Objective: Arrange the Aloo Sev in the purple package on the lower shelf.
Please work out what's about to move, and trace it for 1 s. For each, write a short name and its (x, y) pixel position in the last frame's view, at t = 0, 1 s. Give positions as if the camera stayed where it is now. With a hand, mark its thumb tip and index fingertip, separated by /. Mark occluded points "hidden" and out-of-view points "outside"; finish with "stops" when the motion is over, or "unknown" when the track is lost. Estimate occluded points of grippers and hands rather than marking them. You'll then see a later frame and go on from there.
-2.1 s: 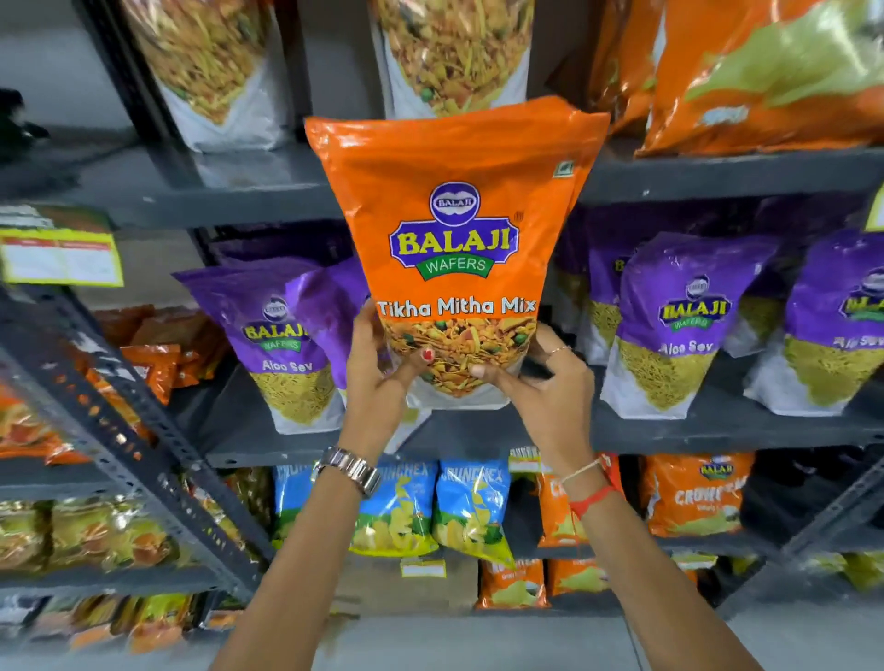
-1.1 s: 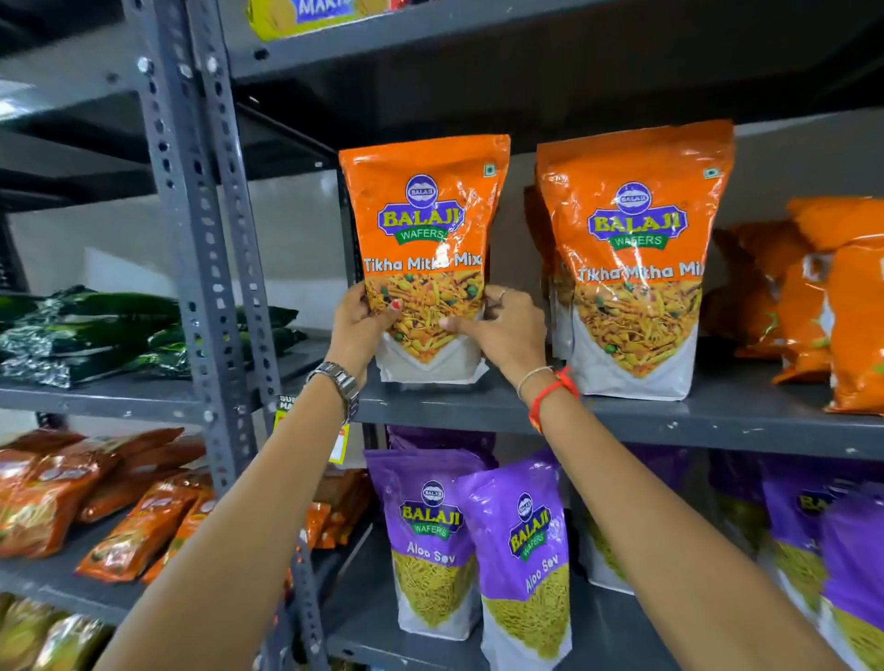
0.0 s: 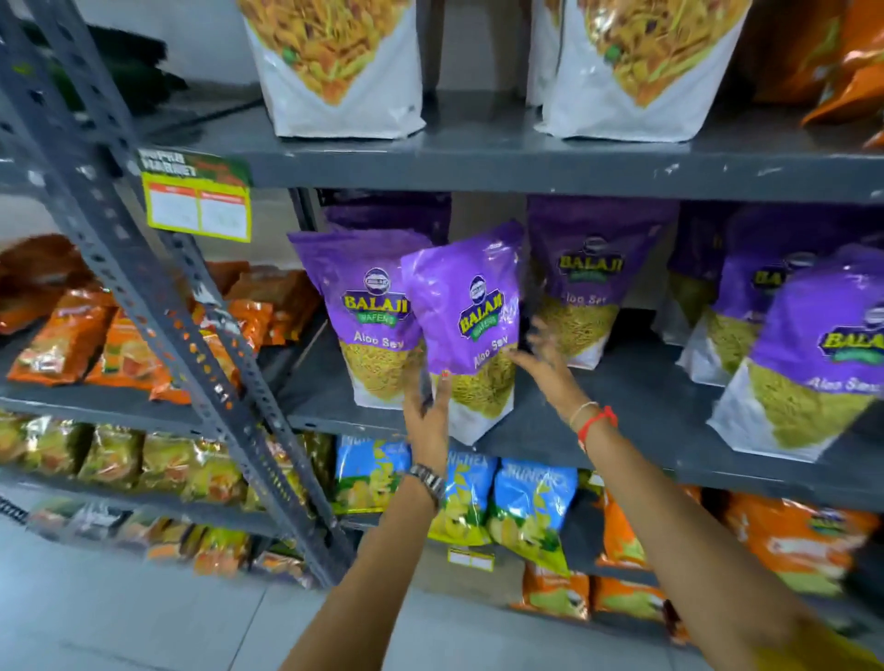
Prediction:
purple Balaji Aloo Sev packet: (470, 332) (587, 324)
left hand: (449, 378)/(425, 357) (548, 356)/(554, 351)
right hand: (502, 358)/(527, 325) (599, 364)/(614, 356)

